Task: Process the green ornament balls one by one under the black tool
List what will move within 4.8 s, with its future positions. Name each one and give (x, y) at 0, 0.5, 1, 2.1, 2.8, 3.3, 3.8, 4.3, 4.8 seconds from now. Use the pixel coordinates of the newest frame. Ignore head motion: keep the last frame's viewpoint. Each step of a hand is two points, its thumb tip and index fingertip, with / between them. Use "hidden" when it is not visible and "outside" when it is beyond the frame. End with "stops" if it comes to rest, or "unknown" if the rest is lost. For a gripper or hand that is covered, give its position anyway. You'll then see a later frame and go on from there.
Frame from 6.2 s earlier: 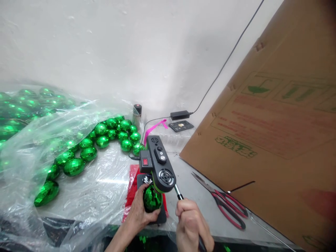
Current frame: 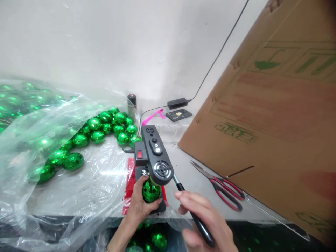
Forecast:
green faceted ornament ball: (73, 161) (73, 161) (73, 161) (73, 161) (73, 161) (74, 161) (119, 177) (146, 189) (152, 188)
right hand: (184, 231)/(176, 200) (190, 204)/(181, 224) (191, 206)/(179, 225) (188, 214)/(177, 228) unknown

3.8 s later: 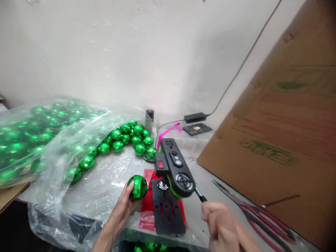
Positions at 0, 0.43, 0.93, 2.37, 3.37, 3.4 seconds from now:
green faceted ornament ball: (138, 187) (165, 206) (171, 205) stops
left hand: (133, 179)/(137, 180) (167, 217)/(157, 190) (173, 215)/(167, 192) (172, 216)/(163, 192) stops

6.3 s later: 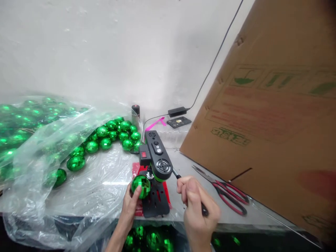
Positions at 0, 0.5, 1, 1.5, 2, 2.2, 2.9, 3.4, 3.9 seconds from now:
green faceted ornament ball: (141, 187) (152, 193) (157, 193) stops
left hand: (140, 184)/(138, 179) (156, 200)/(146, 181) (162, 200)/(151, 180) (160, 200)/(149, 181) stops
right hand: (189, 180)/(185, 207) (189, 183)/(185, 208) (188, 185)/(183, 207) (189, 190)/(183, 211) (190, 199)/(181, 217) (191, 198)/(180, 216) (191, 200)/(181, 218) (193, 195)/(180, 217) (191, 198)/(179, 217)

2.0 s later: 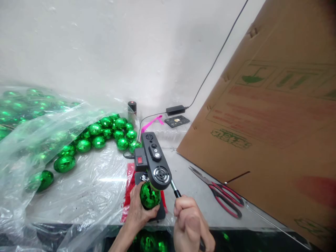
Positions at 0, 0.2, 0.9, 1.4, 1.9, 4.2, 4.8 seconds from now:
green faceted ornament ball: (122, 144) (122, 144) (122, 144) (122, 144) (122, 144) (122, 172) (147, 196)
left hand: (155, 203)/(144, 183) (156, 202)/(144, 183) (154, 202)/(144, 183) (155, 201)/(145, 182) (153, 201)/(144, 182) (118, 167)/(125, 167) (148, 204)/(141, 182)

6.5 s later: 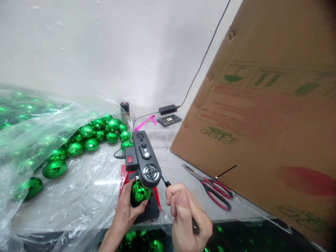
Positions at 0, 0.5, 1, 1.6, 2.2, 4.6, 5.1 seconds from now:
green faceted ornament ball: (141, 191) (134, 190) (142, 194) (144, 197) (145, 198) (145, 204) hidden
left hand: (141, 198)/(134, 180) (133, 193)/(129, 181) (143, 202)/(138, 182) (148, 204)/(141, 183) (147, 205)/(140, 184) (146, 211)/(140, 195) unknown
right hand: (180, 191)/(167, 214) (177, 193)/(169, 218) (177, 194)/(167, 217) (180, 205)/(170, 229) (180, 206)/(168, 227) unknown

